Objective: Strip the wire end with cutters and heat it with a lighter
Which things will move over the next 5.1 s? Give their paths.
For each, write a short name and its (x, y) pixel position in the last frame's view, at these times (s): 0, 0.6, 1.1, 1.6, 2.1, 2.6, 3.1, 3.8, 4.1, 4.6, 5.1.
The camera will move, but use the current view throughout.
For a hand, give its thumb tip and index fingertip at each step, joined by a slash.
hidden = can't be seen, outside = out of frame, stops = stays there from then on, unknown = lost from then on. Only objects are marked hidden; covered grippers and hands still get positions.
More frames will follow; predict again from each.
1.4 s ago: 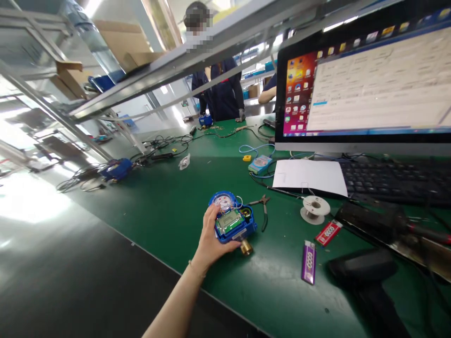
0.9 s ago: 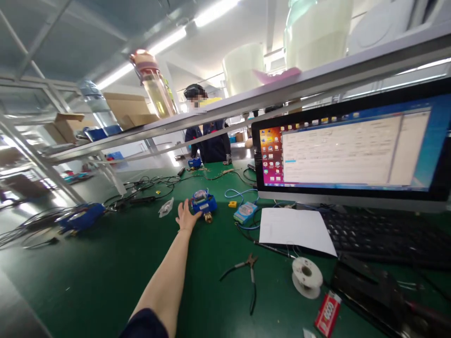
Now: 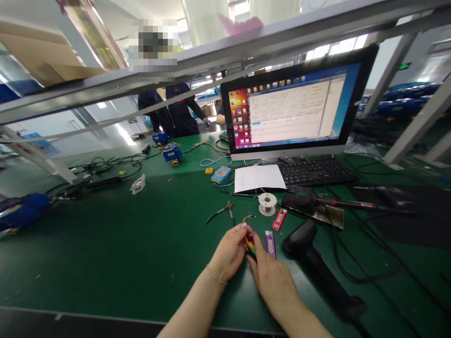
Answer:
wire bundle with yellow and green clips: (251, 247) (235, 243) (231, 240) (225, 241) (225, 241) (227, 244) stops
dark-handled wire cutters: (226, 210) (226, 210) (228, 208) (239, 215) (236, 209) (242, 213) stops
purple lighter: (271, 245) (273, 235) (282, 243) stops
left hand: (248, 225)/(250, 232) (224, 211)/(224, 212) (224, 213)/(221, 213) (219, 211)/(218, 215) (221, 212)/(220, 214) (227, 219)/(227, 218) (228, 221)/(229, 221) (228, 221)/(229, 221) (229, 221)/(229, 222) (230, 222)/(230, 223) (228, 219)/(226, 218)
right hand: (252, 255)/(254, 236) (278, 240)/(274, 229) (235, 221)/(236, 217) (235, 224)/(240, 226) (230, 216)/(229, 217) (237, 216)/(237, 226) (236, 218)/(237, 226) stops

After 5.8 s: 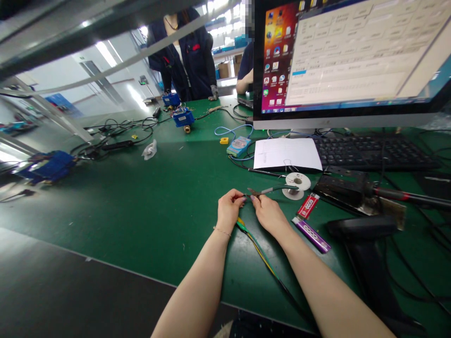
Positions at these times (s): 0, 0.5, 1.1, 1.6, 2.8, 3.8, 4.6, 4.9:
purple lighter: (311, 235) (311, 235) (311, 235) (311, 235) (311, 235) (304, 230) (275, 207) (275, 214)
left hand: (245, 199)/(244, 199) (245, 199)/(245, 200) (243, 193)/(243, 195) (241, 189)/(243, 196) (242, 191)/(245, 195) (242, 190)/(244, 198) (254, 200)/(249, 197) (256, 202)/(253, 200)
right hand: (253, 197)/(253, 201) (253, 197)/(253, 203) (258, 193)/(256, 200) (251, 196)/(250, 201) (253, 195)/(253, 201) (322, 249)/(317, 247) (276, 192)/(265, 209) (273, 195)/(272, 222)

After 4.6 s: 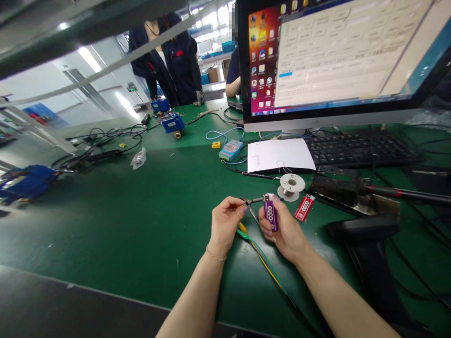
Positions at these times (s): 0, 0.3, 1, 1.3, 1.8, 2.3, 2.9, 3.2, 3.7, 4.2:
wire bundle with yellow and green clips: (243, 232) (244, 233) (242, 237) (240, 238) (240, 238) (238, 237) (240, 245) (239, 249) (235, 254) (235, 253)
purple lighter: (271, 213) (271, 221) (263, 232) (261, 236) (258, 238) (259, 237) (256, 238) (255, 239) (252, 244) (251, 243)
left hand: (248, 208)/(243, 205) (251, 209)/(248, 208) (244, 213)/(252, 208) (235, 215)/(249, 210) (234, 215)/(245, 214) (234, 210)/(238, 211) (235, 212)/(235, 220) (239, 215)/(233, 225) (237, 218)/(228, 229) (236, 217)/(227, 229)
right hand: (271, 197)/(261, 216) (268, 200)/(269, 229) (257, 216)/(264, 240) (254, 218)/(260, 242) (252, 221)/(257, 242) (257, 212)/(258, 240) (251, 215)/(256, 243) (249, 217)/(254, 243) (246, 225)/(251, 248) (247, 219)/(250, 249)

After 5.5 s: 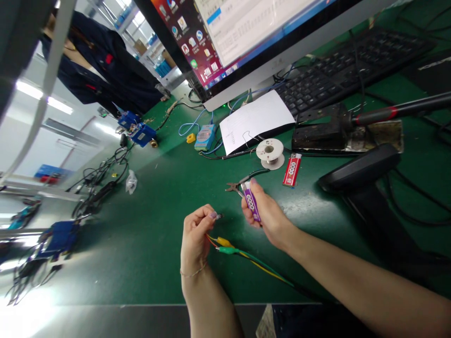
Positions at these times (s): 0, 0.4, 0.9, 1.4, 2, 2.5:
wire bundle with yellow and green clips: (225, 246) (233, 240) stops
purple lighter: (251, 202) (249, 189) (250, 193) stops
left hand: (216, 213)/(213, 223) (226, 213)/(221, 222) (224, 210)/(220, 219) (223, 209)/(224, 213) stops
right hand: (253, 181)/(245, 207) (257, 184)/(252, 179) (258, 183)/(254, 175) (250, 191)/(249, 190) (248, 198)/(251, 196) (247, 196)/(250, 196)

